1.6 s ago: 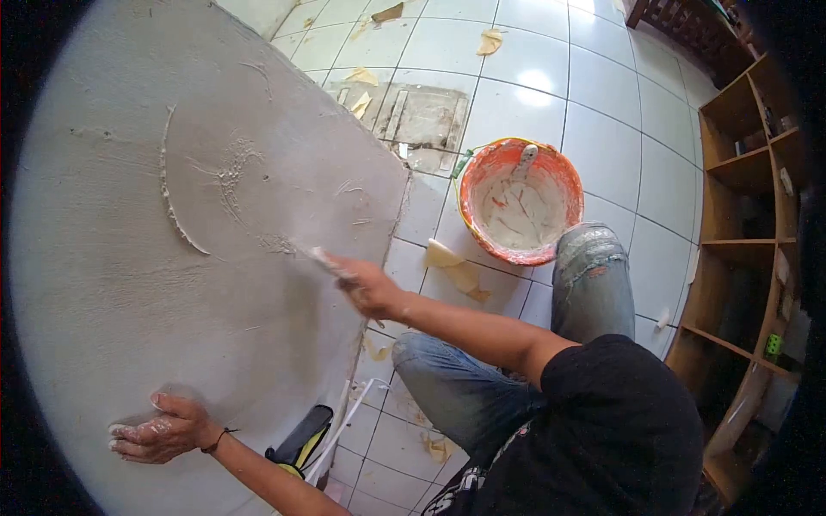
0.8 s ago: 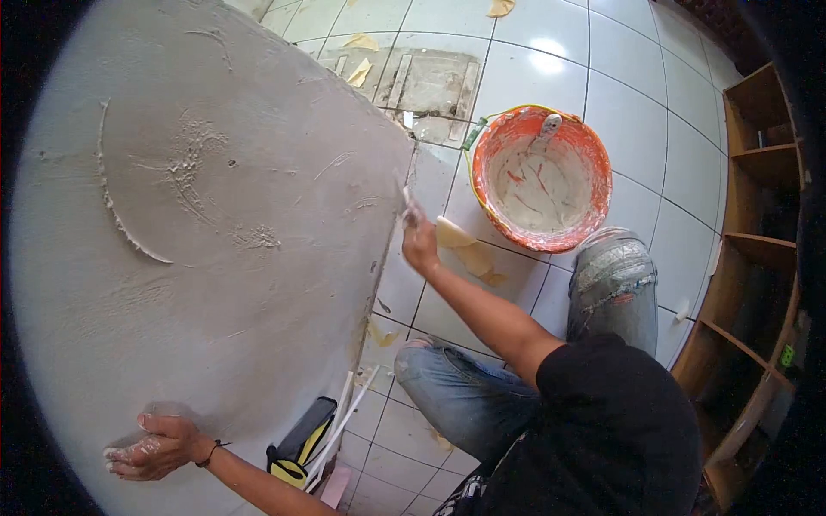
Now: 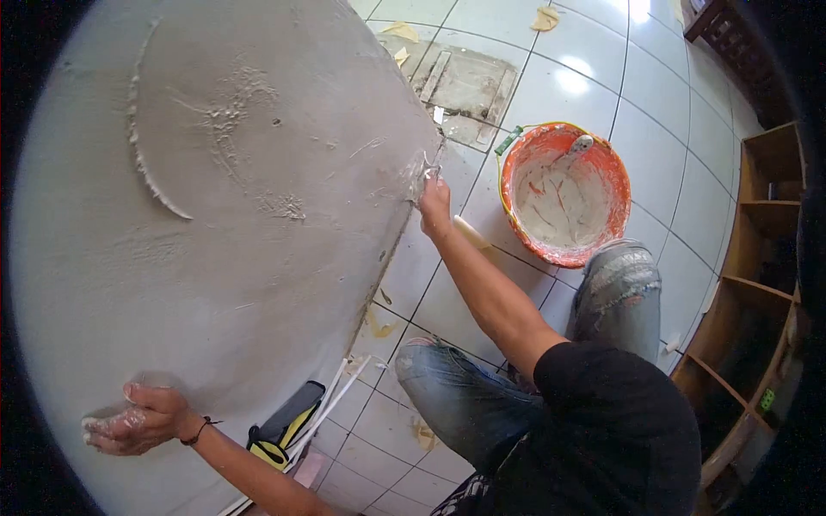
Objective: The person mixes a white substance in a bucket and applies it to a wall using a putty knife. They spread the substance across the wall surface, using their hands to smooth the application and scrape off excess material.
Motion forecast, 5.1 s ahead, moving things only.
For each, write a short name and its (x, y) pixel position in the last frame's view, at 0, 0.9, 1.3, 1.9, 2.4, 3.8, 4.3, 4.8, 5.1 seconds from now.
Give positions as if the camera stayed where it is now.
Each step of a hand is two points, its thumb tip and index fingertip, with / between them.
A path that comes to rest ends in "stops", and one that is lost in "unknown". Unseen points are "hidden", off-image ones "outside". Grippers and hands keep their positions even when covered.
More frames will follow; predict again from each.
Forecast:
plaster-covered putty knife: (425, 177) (227, 126) (159, 59) (240, 105) (277, 38) (417, 211) (273, 215) (360, 160) (163, 213)
left hand: (119, 379)/(87, 417) (118, 402)/(86, 432) (119, 409)/(86, 433) (122, 401)/(86, 428) (118, 408)/(85, 433) (121, 391)/(84, 426) (122, 405)/(85, 425) (120, 403)/(85, 427) (119, 415)/(87, 437)
right hand: (426, 174)/(419, 182) (258, 200)/(234, 157) (204, 134)/(159, 77) (272, 179)/(237, 144) (300, 98)/(279, 48) (412, 209)/(409, 213) (273, 214)/(274, 220) (360, 151)/(356, 157) (182, 258)/(167, 214)

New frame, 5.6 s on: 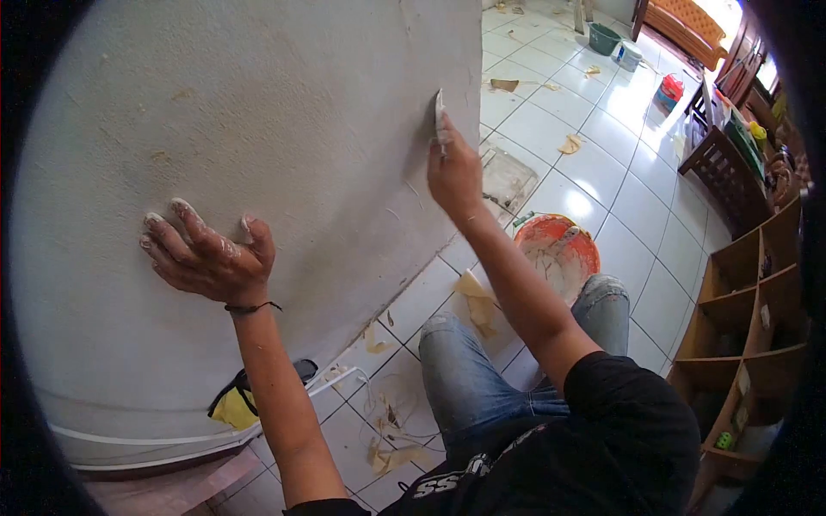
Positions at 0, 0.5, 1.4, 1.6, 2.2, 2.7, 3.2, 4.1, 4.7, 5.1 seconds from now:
plaster-covered putty knife: (440, 119) (459, 186) (410, 222) (381, 256) (414, 163) (365, 104) (391, 164) hidden outside outside
right hand: (435, 151)/(442, 121) (453, 203)/(455, 182) (407, 247)/(412, 219) (394, 276)/(389, 248) (415, 189)/(416, 148) (405, 128)/(384, 86) (401, 195)/(383, 158) unknown

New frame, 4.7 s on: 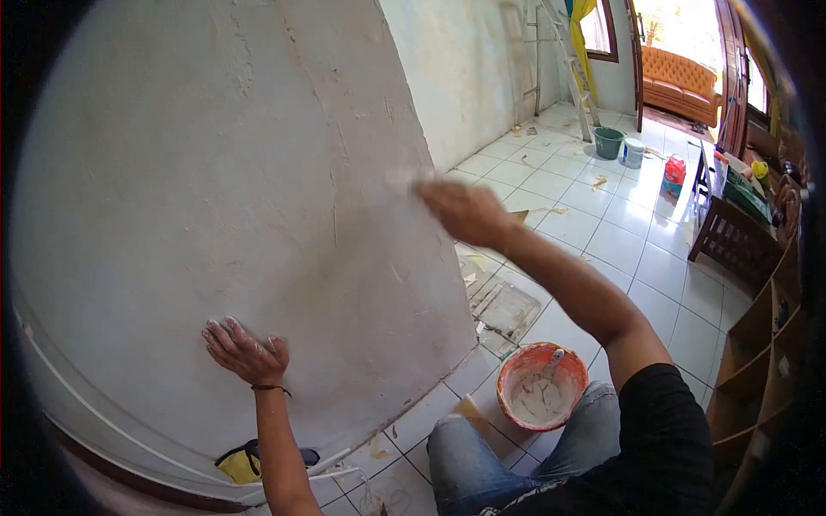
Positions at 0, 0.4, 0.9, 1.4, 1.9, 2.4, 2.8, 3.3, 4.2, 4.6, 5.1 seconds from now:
plaster-covered putty knife: (408, 182) (404, 150) (403, 176) (399, 140) (370, 153) (357, 243) (427, 186) (458, 254) (348, 107) (401, 276) (386, 207)
left hand: (269, 334)/(228, 318) (269, 332)/(230, 317) (270, 333)/(230, 318) (268, 333)/(230, 317) (268, 333)/(228, 317) (269, 333)/(229, 317) (285, 265)/(235, 244) stops
right hand: (431, 211)/(416, 186) (405, 187)/(396, 156) (393, 215)/(399, 182) (400, 175)/(404, 145) (388, 181)/(372, 155) (356, 283)/(344, 249) (418, 228)/(422, 199) (455, 254)/(453, 255) (357, 117)/(350, 98) (396, 310)/(391, 284) (392, 249)/(389, 222)

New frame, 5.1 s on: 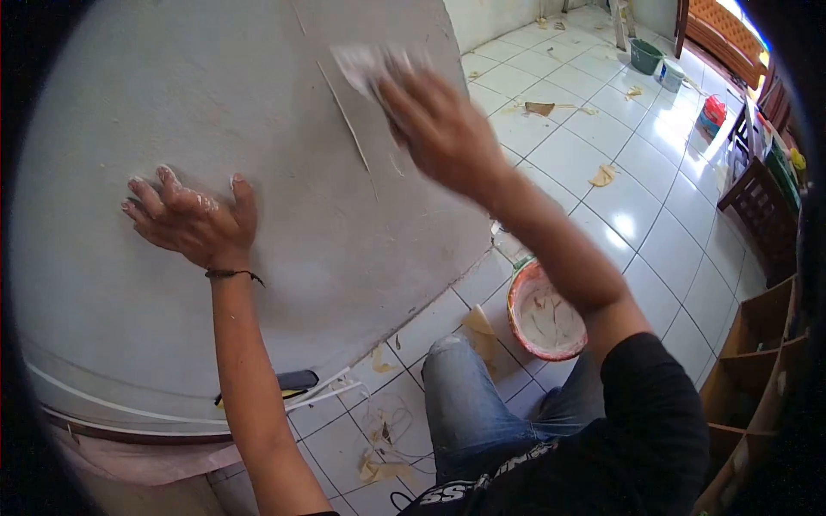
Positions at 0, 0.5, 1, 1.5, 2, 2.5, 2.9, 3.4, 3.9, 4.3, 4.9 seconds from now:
plaster-covered putty knife: (378, 70) (382, 186) (411, 158) (447, 171) (401, 186) (423, 186) (351, 233) (365, 184) (434, 172) (377, 250) (421, 250)
right hand: (388, 132)/(382, 91) (384, 245)/(367, 202) (396, 202)/(407, 168) (432, 184)/(448, 158) (400, 218)/(401, 186) (397, 216)/(409, 180) (351, 266)/(351, 231) (347, 213)/(360, 177) (416, 199)/(435, 168) (375, 283)/(374, 255) (425, 277)/(422, 251)

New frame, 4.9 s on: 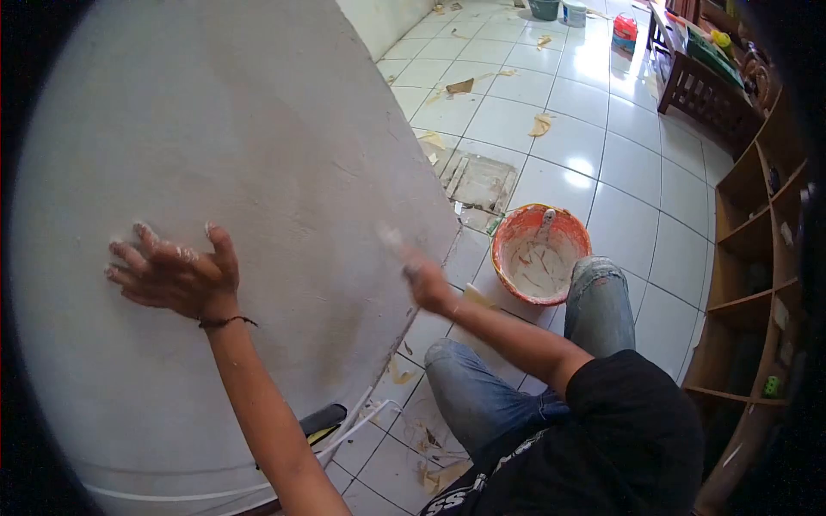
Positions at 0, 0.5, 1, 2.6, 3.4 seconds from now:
plaster-covered putty knife: (394, 244) (372, 257) (403, 235) (378, 325) hidden
left hand: (212, 223)/(142, 219) (216, 218)/(148, 217) (217, 216)/(151, 214) (211, 217)/(150, 218) (325, 263)/(259, 218)
right hand: (407, 268)/(396, 244) (378, 276)/(373, 252) (405, 255)/(402, 235) (390, 350)/(373, 331) (780, 298)/(775, 302)

